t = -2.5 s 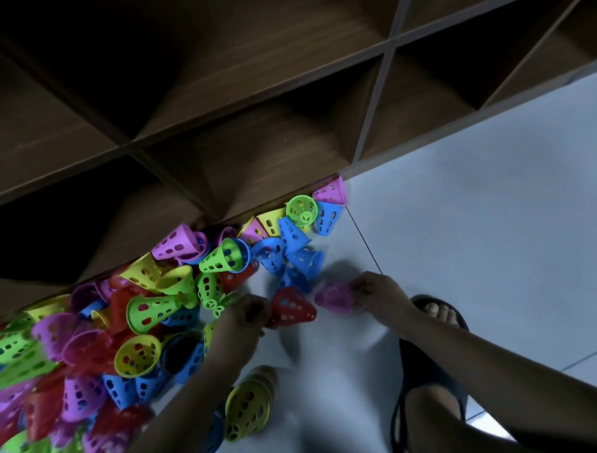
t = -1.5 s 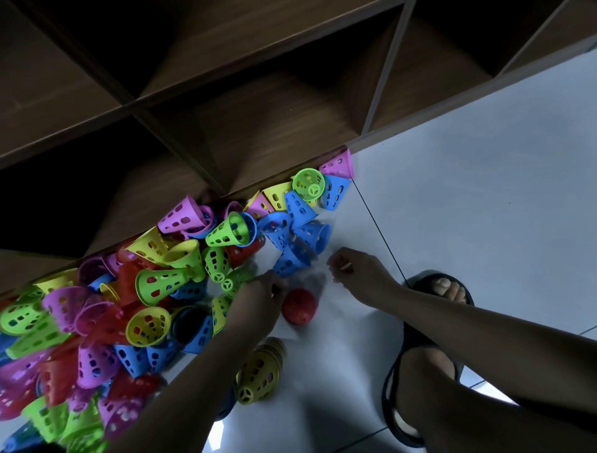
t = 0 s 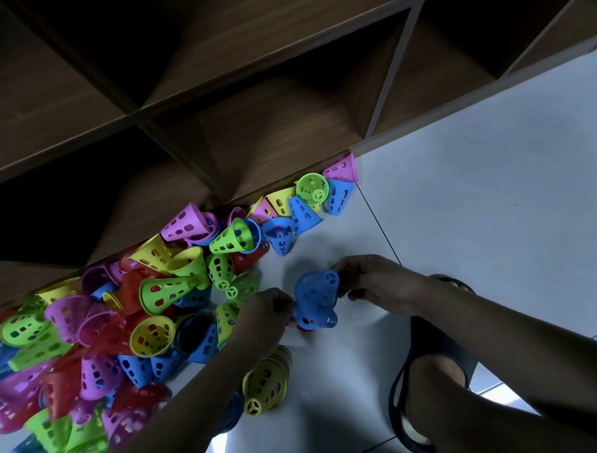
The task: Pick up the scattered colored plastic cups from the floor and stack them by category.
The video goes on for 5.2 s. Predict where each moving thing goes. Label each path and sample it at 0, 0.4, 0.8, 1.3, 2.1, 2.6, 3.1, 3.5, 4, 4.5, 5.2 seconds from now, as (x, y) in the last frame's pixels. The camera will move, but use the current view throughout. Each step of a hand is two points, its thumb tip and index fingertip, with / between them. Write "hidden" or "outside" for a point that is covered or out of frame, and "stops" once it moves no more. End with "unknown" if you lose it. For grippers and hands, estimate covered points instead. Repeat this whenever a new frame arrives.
blue perforated cup: (317, 288) (309, 314) (309, 314) (309, 314) (309, 314) hidden hidden hidden hidden hidden hidden
blue perforated cup: (279, 234) (279, 234) (279, 234) (281, 235) (314, 304) (298, 314) hidden hidden hidden hidden hidden
blue perforated cup: (338, 196) (338, 196) (338, 196) (335, 200) (320, 264) (323, 326) (308, 313) (308, 313) (308, 313) (308, 313) hidden
blue perforated cup: (303, 215) (303, 215) (303, 215) (303, 215) (303, 215) (303, 215) (303, 215) (301, 216) (306, 241) (310, 284) (300, 325)
pink perforated cup: (342, 170) (342, 170) (342, 170) (342, 170) (342, 170) (342, 170) (342, 170) (342, 170) (342, 175) (348, 219) (314, 299)
left hand: (288, 305)/(292, 309) (286, 301)/(287, 300) (279, 255)/(278, 243) (283, 250)/(282, 244) (287, 301)/(292, 304) (282, 310)/(287, 315) (287, 271)/(287, 271) (299, 230)/(297, 216) (294, 238)/(296, 229) (286, 281)/(285, 263) (283, 308)/(287, 297)
right hand: (339, 286)/(331, 279) (341, 302)/(333, 297) (351, 235)/(342, 228) (356, 214)/(346, 200) (340, 262)/(337, 257) (335, 307)/(335, 307) (342, 279)/(338, 276) (356, 201)/(351, 192) (354, 200)/(350, 185) (368, 222)/(371, 216) (340, 292)/(330, 283)

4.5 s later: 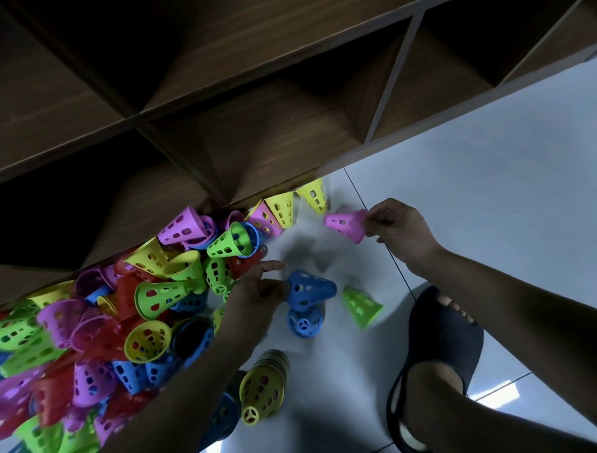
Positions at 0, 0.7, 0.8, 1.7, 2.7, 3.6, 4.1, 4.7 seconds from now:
blue perforated cup: (309, 290) (298, 330) (298, 330) hidden hidden hidden hidden hidden
pink perforated cup: (347, 224) (312, 304) (311, 314) (304, 320) (304, 320) hidden hidden hidden
green perforated cup: (361, 307) (361, 307) (361, 307) (344, 321) (328, 312) (323, 311) (305, 321) (305, 321)
green perforated cup: (229, 242) (229, 242) (229, 242) (238, 240) (265, 277) (297, 324) hidden hidden
blue perforated cup: (252, 239) (252, 239) (252, 239) (252, 239) (252, 239) (252, 239) (252, 239) (239, 240)
left hand: (284, 286)/(284, 268) (280, 313)/(284, 302) (281, 315)/(281, 299) (230, 247)/(234, 231) (244, 270)/(254, 265) (271, 315)/(278, 316) (268, 308)/(270, 303) (253, 272)/(258, 262)
right hand: (366, 227)/(369, 221) (338, 297)/(329, 289) (335, 304)/(326, 297) (345, 345)/(338, 323) (362, 300)/(345, 303) (339, 295)/(341, 305) (331, 308)/(334, 314) (320, 217)/(313, 209)

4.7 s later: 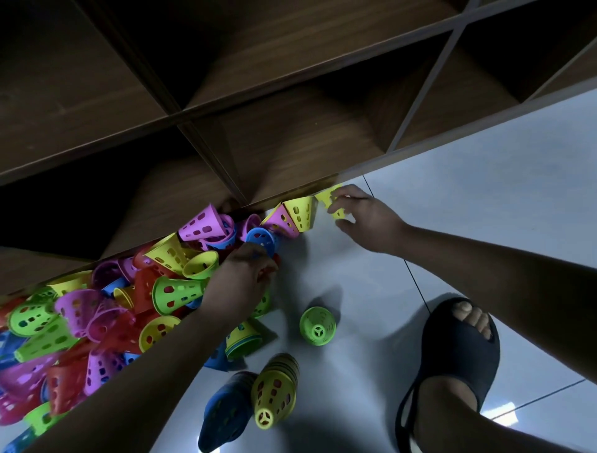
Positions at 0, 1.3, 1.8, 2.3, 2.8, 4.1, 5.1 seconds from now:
yellow perforated cup: (331, 200) (332, 253) (318, 327) (325, 313) hidden hidden hidden
blue perforated cup: (261, 241) (272, 244) (293, 279) (316, 335) (318, 326) (318, 326) hidden
yellow perforated cup: (299, 212) (299, 212) (299, 212) (299, 212) (299, 212) (330, 247) (322, 342)
red perforated cup: (265, 266) (265, 266) (265, 266) (265, 266) (264, 266) (302, 286) (311, 316)
left hand: (270, 273)/(275, 264) (258, 245)/(254, 240) (263, 278)/(273, 281) (291, 320)/(295, 326) (255, 277)/(253, 267) (273, 288)/(277, 277) (283, 314)/(285, 306)
right hand: (339, 223)/(332, 215) (351, 253)/(355, 246) (338, 311)/(336, 305) (349, 315)/(341, 313) (354, 259)/(345, 250) (351, 242)/(351, 234) (342, 318)/(336, 312)

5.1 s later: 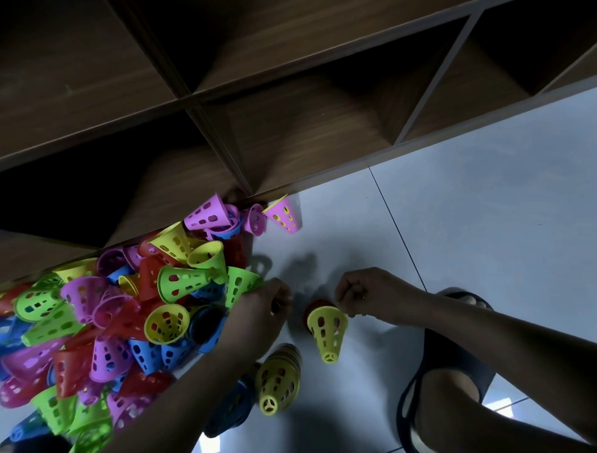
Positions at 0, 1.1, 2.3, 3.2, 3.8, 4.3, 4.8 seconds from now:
yellow perforated cup: (327, 332) (320, 318) hidden hidden hidden hidden hidden
pink cup with yellow cup nested inside: (282, 213) (282, 221) (325, 294) (319, 322) stops
green perforated cup: (241, 284) (231, 285) (323, 327) hidden hidden hidden hidden
green perforated cup: (262, 292) (262, 292) (262, 292) (262, 292) (273, 301) (286, 292) (292, 282)
yellow perforated cup: (247, 325) (247, 325) (247, 325) (247, 325) (255, 326) (250, 317) (249, 284)
left hand: (288, 304)/(290, 296) (236, 271)/(242, 263) (296, 310)/(294, 297) (240, 309)/(231, 298) (244, 295)/(229, 283) (246, 287)/(231, 281) (243, 270)/(225, 261)
right hand: (347, 309)/(340, 303) (301, 224)/(287, 221) (350, 289)/(340, 278) (290, 296)/(281, 277) (278, 306)/(269, 291) (294, 293)/(293, 281) (300, 288)/(294, 275)

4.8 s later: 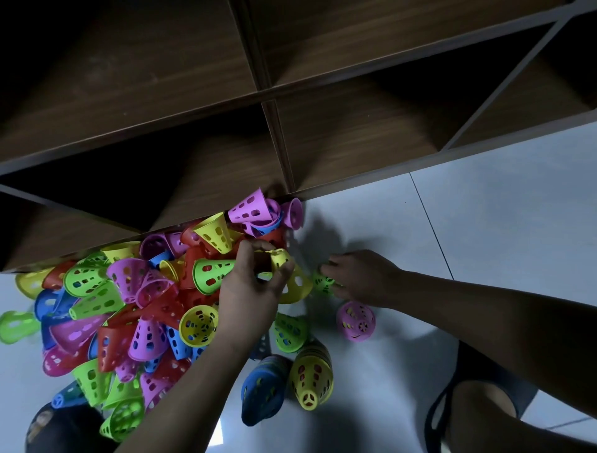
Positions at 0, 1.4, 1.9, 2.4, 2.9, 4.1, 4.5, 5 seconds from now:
green perforated cup: (325, 281) (356, 323) (355, 324) (355, 324) (355, 324) hidden hidden hidden
green perforated cup: (290, 332) (290, 332) (290, 332) (283, 332) (267, 328) (352, 357) hidden hidden
yellow perforated cup: (199, 326) (199, 326) (201, 324) (200, 328) (192, 324) (366, 317) (357, 327) (357, 327)
left hand: (289, 264)/(272, 254) (258, 321)/(252, 303) (214, 353)/(210, 336) (198, 357)/(199, 341) (177, 335)/(176, 332) (326, 325)/(339, 329) (276, 323)/(278, 326) (224, 323)/(209, 317)
right hand: (336, 288)/(329, 274) (375, 344)/(363, 321) (311, 332)/(309, 309) (272, 328)/(275, 305) (268, 320)/(278, 314) (397, 341)/(387, 314) (356, 301)/(346, 292) (282, 344)/(278, 317)

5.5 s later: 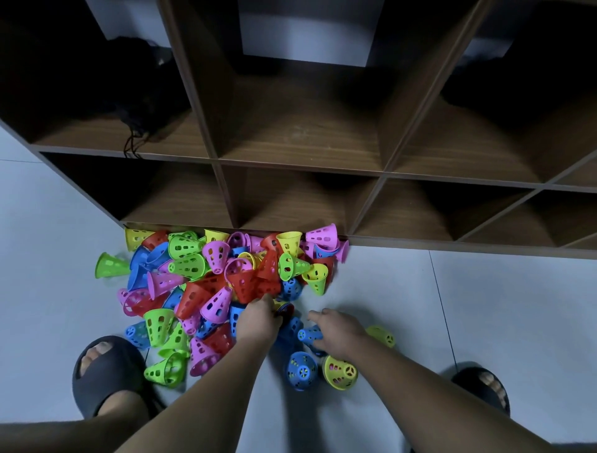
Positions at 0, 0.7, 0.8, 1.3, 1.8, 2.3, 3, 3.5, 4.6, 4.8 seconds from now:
blue perforated cup: (312, 337) (324, 344) (326, 340) (331, 332) (329, 331) (382, 328) (399, 370) (399, 370) hidden hidden
yellow cup with blue cup nested inside: (282, 309) (278, 307) (277, 307) (277, 316) (276, 310) (342, 309) (388, 340) (407, 327) (381, 344) (381, 344)
red perforated cup: hidden (283, 306) (282, 305) (280, 313) (278, 306) (318, 298) (342, 312) (344, 301) (344, 301) (338, 296)
green perforated cup: hidden hidden hidden hidden hidden (333, 340) (333, 340) (333, 340) (330, 329) (326, 327)
left hand: (278, 313)/(270, 310) (268, 304)/(265, 301) (269, 304)/(266, 302) (264, 313)/(260, 314) (265, 308)/(262, 308) (313, 312)/(312, 315) (354, 340)/(358, 339) (327, 320)/(326, 322) (333, 330)/(330, 316) (326, 325)/(327, 317)
right hand: (313, 339)/(309, 317) (330, 329)/(320, 316) (338, 331)/(328, 314) (335, 334)/(334, 316) (334, 325)/(334, 317) (391, 324)/(391, 314) (389, 328)/(383, 335) (408, 318)/(410, 322) (360, 309)/(362, 290) (352, 303)/(349, 284)

